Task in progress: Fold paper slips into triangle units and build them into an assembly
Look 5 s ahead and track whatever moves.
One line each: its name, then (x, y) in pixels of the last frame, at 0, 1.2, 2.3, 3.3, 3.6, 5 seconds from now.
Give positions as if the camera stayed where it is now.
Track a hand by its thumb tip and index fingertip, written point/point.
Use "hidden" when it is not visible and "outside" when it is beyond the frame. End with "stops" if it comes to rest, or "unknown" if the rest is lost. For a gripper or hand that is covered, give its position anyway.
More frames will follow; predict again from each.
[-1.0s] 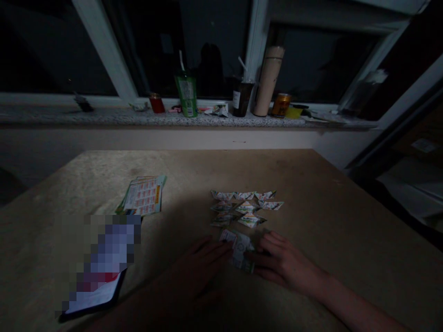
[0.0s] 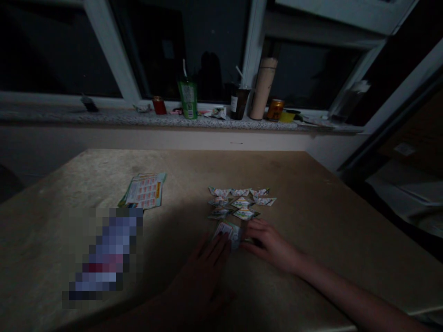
left hand: (230, 293)/(234, 247) (231, 302)/(236, 248) (222, 286)/(236, 248) (217, 278)/(236, 251) (218, 279)/(236, 251) (211, 272)/(231, 251)
right hand: (240, 245)/(240, 244) (236, 233)/(239, 235) (242, 271)/(233, 240) (255, 247)/(246, 245) (256, 244)/(248, 245) (241, 256)/(229, 252)

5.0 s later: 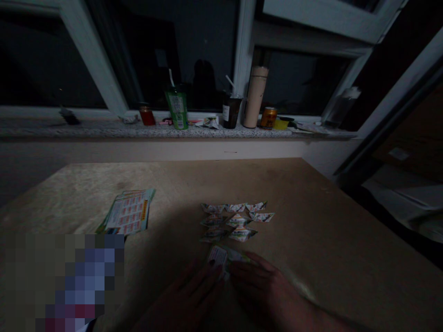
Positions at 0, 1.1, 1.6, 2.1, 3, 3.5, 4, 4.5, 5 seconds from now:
printed paper slip: (226, 259) (222, 268) (224, 272) (230, 273) (231, 268) (228, 273) (225, 273) (223, 266) (224, 264)
left hand: (204, 315)/(228, 285) (205, 286)/(223, 281) (207, 267)/(214, 262) (209, 293)/(232, 267) outside/(234, 275) (214, 331)/(231, 275) (209, 322)/(227, 274) (205, 317)/(220, 263) (207, 331)/(223, 268)
right hand: (239, 291)/(225, 285) (242, 286)/(232, 284) (243, 281)/(228, 278) (246, 266)/(225, 267) (244, 266)/(233, 242) (239, 277)/(228, 264) (240, 295)/(220, 280) (243, 317)/(220, 268) (240, 318)/(219, 270)

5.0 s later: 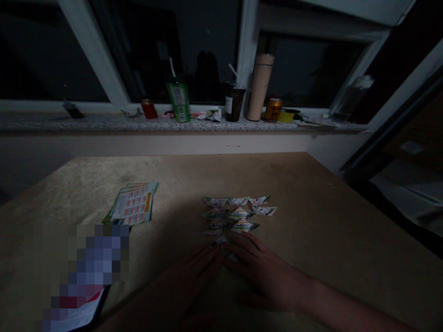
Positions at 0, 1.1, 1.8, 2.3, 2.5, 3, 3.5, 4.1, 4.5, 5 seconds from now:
left hand: (208, 318)/(224, 259) outside/(227, 271) (205, 327)/(228, 273) unknown
right hand: (240, 306)/(221, 261) (240, 306)/(220, 260) (238, 300)/(223, 255) (229, 291)/(221, 246) (232, 289)/(222, 248) (236, 281)/(226, 245) (245, 287)/(230, 257) (244, 283)/(229, 262) (232, 282)/(221, 251) (230, 288)/(221, 249)

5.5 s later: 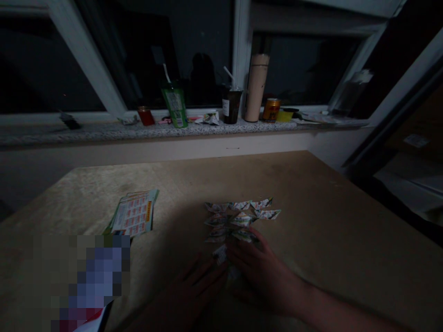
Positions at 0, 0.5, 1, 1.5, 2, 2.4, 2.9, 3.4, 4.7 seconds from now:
printed paper slip: (226, 261) (228, 267) (227, 263) (228, 265) (229, 272) (230, 274) (236, 274) (236, 272) (229, 268)
left hand: (209, 311)/(232, 276) (208, 314)/(229, 278) (202, 305)/(226, 273) (207, 325)/(229, 279) (208, 327)/(233, 294) (204, 320)/(237, 294) (204, 318)/(243, 303) (209, 320)/(238, 289) (210, 325)/(234, 291)
right hand: (234, 296)/(224, 255) (233, 296)/(227, 260) (234, 311)/(227, 270) (236, 292)/(228, 268) (239, 292)/(234, 274) (242, 281)/(231, 274) (240, 264)/(233, 249) (241, 271)/(234, 253) (251, 299)/(240, 286)

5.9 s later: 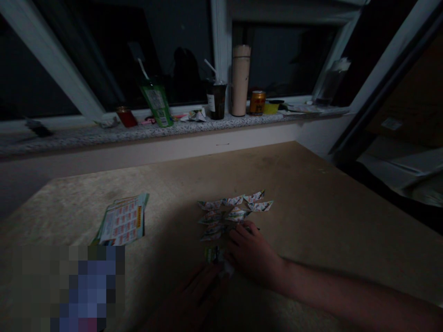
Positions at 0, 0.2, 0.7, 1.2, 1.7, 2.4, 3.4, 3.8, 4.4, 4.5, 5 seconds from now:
left hand: (215, 329)/(231, 276) (211, 329)/(232, 279) (208, 331)/(229, 279) (205, 331)/(229, 284) (203, 325)/(230, 287) (194, 306)/(231, 280) (197, 308)/(232, 284) (204, 313)/(231, 285) (202, 316)/(231, 285) (204, 318)/(231, 285) (198, 309)/(230, 287)
right hand: (225, 255)/(229, 249) (228, 252)/(230, 250) (227, 252)/(228, 248) (227, 253)/(228, 249) (228, 252)/(227, 249) (240, 294)/(236, 278) (244, 281)/(241, 271) (245, 269)/(244, 267) (248, 262)/(246, 266) stops

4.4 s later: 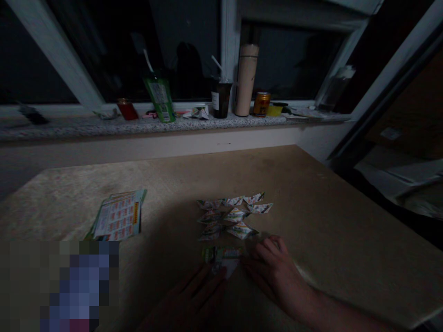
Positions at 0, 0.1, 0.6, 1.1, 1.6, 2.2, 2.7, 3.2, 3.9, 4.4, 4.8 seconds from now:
printed paper slip: (224, 259) (224, 259) (224, 260) (223, 260) (224, 260) (221, 261) (222, 265) (226, 268) (224, 275) (229, 271) (230, 271)
left hand: (197, 318)/(228, 286) (198, 320)/(227, 287) (192, 310)/(226, 289) (194, 314)/(224, 293) (196, 317)/(225, 293) (197, 312)/(227, 288) (199, 317)/(227, 289) (204, 323)/(220, 281) (212, 298)/(224, 271) (228, 292)/(229, 269) (226, 287)/(227, 269)
right hand: (246, 264)/(244, 268) (245, 265)/(244, 268) (246, 267)/(242, 266) (247, 264)/(244, 265) (246, 267)/(243, 268) (248, 286)/(230, 262) (244, 296)/(230, 280) (245, 311)/(233, 300) (244, 294)/(233, 284) (245, 288)/(238, 281) (245, 292)/(237, 280)

